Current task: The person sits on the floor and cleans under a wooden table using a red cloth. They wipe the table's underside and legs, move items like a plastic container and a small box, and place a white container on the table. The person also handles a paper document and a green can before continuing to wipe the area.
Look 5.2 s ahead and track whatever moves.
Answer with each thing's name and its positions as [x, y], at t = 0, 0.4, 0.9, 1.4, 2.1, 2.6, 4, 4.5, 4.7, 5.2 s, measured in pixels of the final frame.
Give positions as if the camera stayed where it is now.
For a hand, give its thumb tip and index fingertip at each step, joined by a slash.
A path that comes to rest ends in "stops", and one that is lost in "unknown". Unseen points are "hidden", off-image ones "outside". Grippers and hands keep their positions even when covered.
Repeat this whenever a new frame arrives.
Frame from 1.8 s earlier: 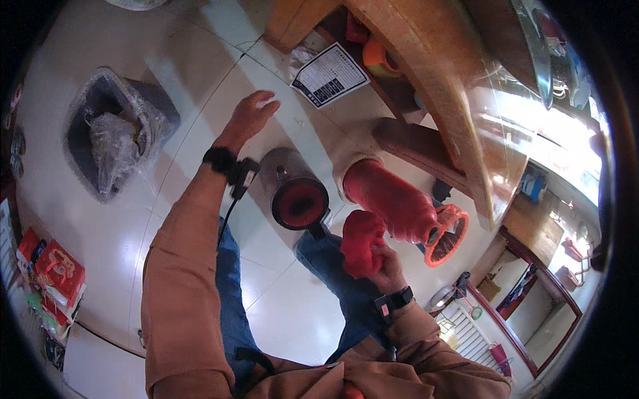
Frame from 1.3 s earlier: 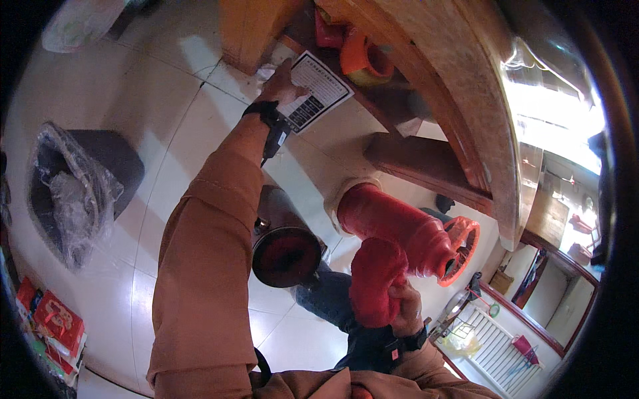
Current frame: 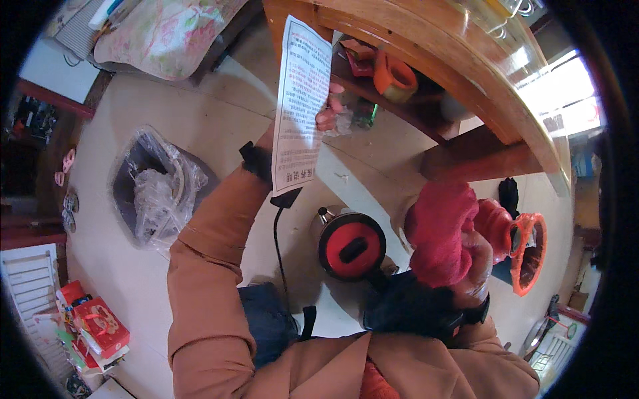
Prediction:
red cloth: [441, 232] [445, 235] [445, 235] [435, 227] [439, 234] [425, 211] [282, 181] [293, 185] [288, 189] [279, 188]
printed paper sheet: [302, 105] [286, 108] [284, 77] [387, 21] [553, 125] [553, 133] stops
green drink can: [365, 113] [365, 113] [365, 113] [365, 113] [365, 113] [365, 113] [364, 112] [320, 171] [313, 184] [297, 202]
left hand: [299, 81]/[341, 86] [288, 73]/[338, 85] [261, 67]/[271, 56] [319, 14]/outside [534, 49]/[531, 59] [389, 204]/[396, 138] [281, 190]/[279, 176] [287, 192]/[289, 176] [282, 197]/[283, 182] [274, 195]/[276, 182]
right hand: [463, 240]/[450, 203] [467, 243]/[457, 206] [466, 244]/[455, 207] [449, 236]/[440, 202] [457, 240]/[444, 205] [445, 208]/[428, 187] [357, 111]/[363, 109] [328, 186]/[324, 166] [312, 201]/[305, 178] [330, 155]/[322, 140]

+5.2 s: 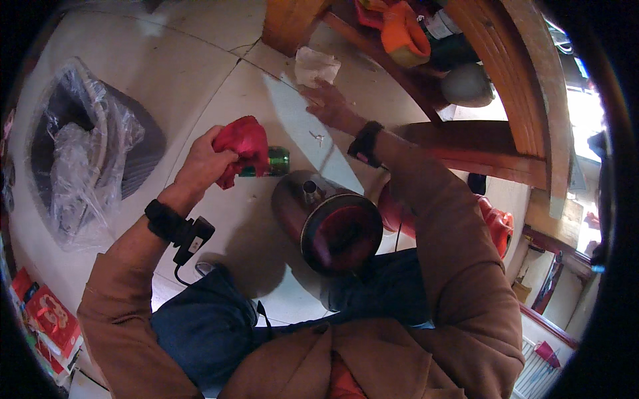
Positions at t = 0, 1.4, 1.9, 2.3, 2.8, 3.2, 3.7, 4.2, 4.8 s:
red cloth: [242, 146] [239, 113] [241, 112] [241, 111] [245, 111] [247, 110] stops
orange and yellow plastic container: [404, 36] [404, 36] [402, 28] [401, 34] [415, 41] [427, 62] [429, 86] [441, 89] [438, 81]
left hand: [235, 154]/[237, 137] [231, 125]/[226, 100] [235, 126]/[231, 103] [234, 126]/[231, 103] [240, 123]/[234, 99] [241, 122]/[238, 101] [243, 116]/[237, 94] [243, 121]/[240, 98] [246, 122]/[244, 100]
right hand: [303, 109]/[298, 89] [332, 75]/[331, 69] [390, 46]/[402, 41] [396, 53]/[405, 47] [417, 58]/[425, 48] [427, 80]/[436, 72] [427, 107]/[429, 102] [433, 104]/[441, 102] [429, 94]/[439, 86]

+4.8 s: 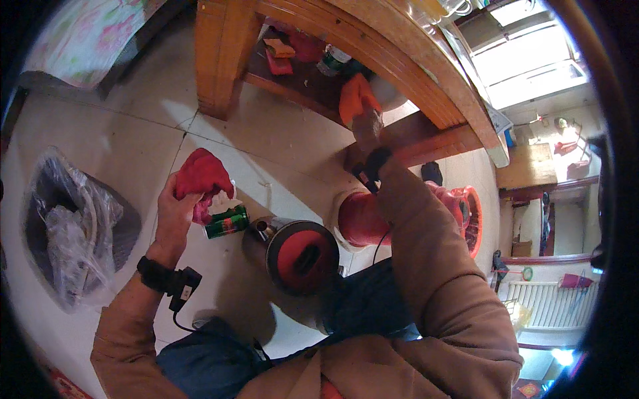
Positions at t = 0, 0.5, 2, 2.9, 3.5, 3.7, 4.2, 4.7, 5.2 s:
red cloth: [204, 177] [204, 179] [309, 84] [313, 90] [310, 90] [295, 99] [275, 80] [286, 70] [254, 62]
left hand: [201, 188]/[195, 170] [203, 190]/[198, 170] [227, 179]/[232, 172] [238, 178]/[244, 173] [238, 179]/[245, 173] [239, 181]/[246, 174] [232, 179]/[240, 173] [228, 181]/[237, 175] [225, 185]/[235, 180]
right hand: [353, 115]/[360, 103] [353, 112]/[363, 98] [307, 88]/[308, 74] [310, 92]/[308, 84] [311, 92]/[311, 84] [292, 100]/[289, 92] [282, 77]/[277, 68] [288, 70]/[289, 55] [238, 68]/[234, 58]

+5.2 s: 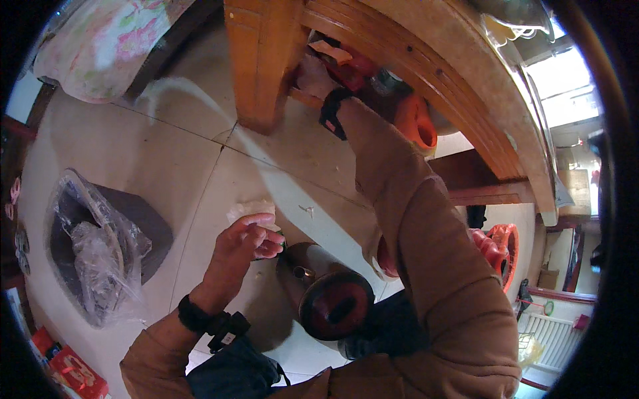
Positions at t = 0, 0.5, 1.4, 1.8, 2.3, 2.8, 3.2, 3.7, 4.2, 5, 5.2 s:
red cloth: [300, 72] [309, 85] [319, 92] [313, 137] [248, 212] [245, 213] [242, 217] [243, 220] [249, 220] stops
small thin metal tool: hidden hidden [336, 197] [336, 197] [336, 197] [328, 188] [329, 188] [311, 227] [344, 383] outside outside
left hand: [262, 229]/[274, 218] [266, 228]/[278, 218] [257, 230]/[270, 218] [260, 219]/[265, 206] [246, 213]/[249, 192] [244, 214]/[244, 195] [242, 216]/[243, 195] [243, 221]/[240, 201] [248, 225]/[245, 200] stops
right hand: [281, 78]/[277, 65] [310, 94]/[310, 81] [332, 98]/[326, 84] [322, 144]/[310, 128] [320, 168]/[319, 159] [328, 184]/[335, 179] [327, 181]/[331, 183] [316, 162]/[305, 151] [331, 175]/[321, 161] [390, 168]/[375, 179] [391, 171]/[372, 174]

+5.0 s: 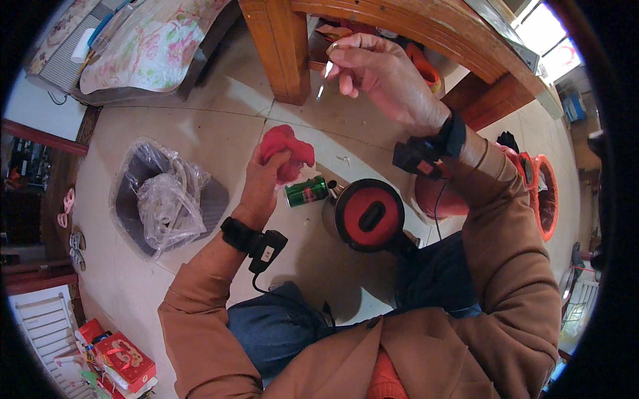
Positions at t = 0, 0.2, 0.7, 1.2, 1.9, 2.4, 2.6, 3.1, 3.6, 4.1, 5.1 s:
red cloth: [287, 149] [287, 150] [287, 150] [288, 150] [287, 150] [287, 150] [283, 149] [282, 147] [286, 142] [294, 145] [235, 16]
small thin metal tool: [326, 75] [328, 78] [324, 81] [326, 80] [332, 71] [335, 75] [347, 80] [379, 107] [328, 92] [269, 36] hidden
left hand: [287, 152]/[284, 135] [286, 152]/[284, 135] [287, 153]/[284, 135] [287, 152]/[284, 135] [287, 152]/[284, 134] [286, 151]/[282, 134] [283, 153]/[282, 137] [280, 147]/[279, 134] [287, 143]/[284, 130] [296, 148]/[289, 133] outside/[240, 15]
right hand: [340, 49]/[337, 59] [342, 50]/[335, 57] [343, 53]/[333, 56] [342, 49]/[334, 54] [348, 47]/[337, 53] [340, 45]/[330, 52] [353, 41]/[349, 47] [373, 102]/[373, 103] [337, 84]/[334, 86] [330, 64]/[321, 70] outside

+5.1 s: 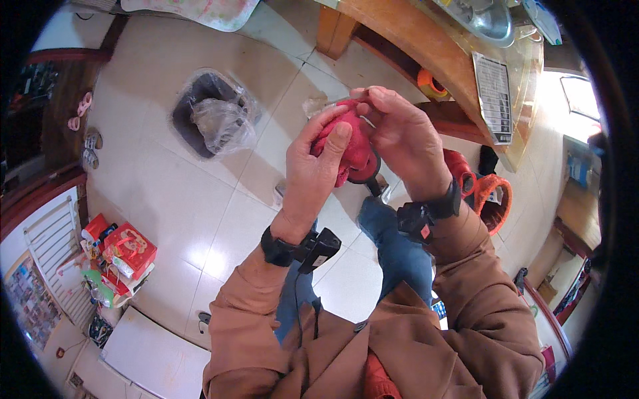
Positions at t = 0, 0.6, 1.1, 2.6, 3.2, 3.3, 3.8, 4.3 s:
red cloth: [349, 142] [373, 166] [256, 266] [115, 150] [183, 22] [197, 66] [95, 170] [117, 240]
small thin metal tool: [349, 101] [357, 92] outside [4, 183] [15, 129] [18, 175] [4, 222] hidden
left hand: [348, 129]/[346, 114] [369, 114]/[365, 109] unknown
right hand: [383, 93]/[369, 91] [428, 104]/[385, 73] [539, 166]/[379, 7] [111, 149]/[142, 80] outside [195, 58]/[270, 2] [62, 221]/[122, 119] [117, 330]/[141, 196]

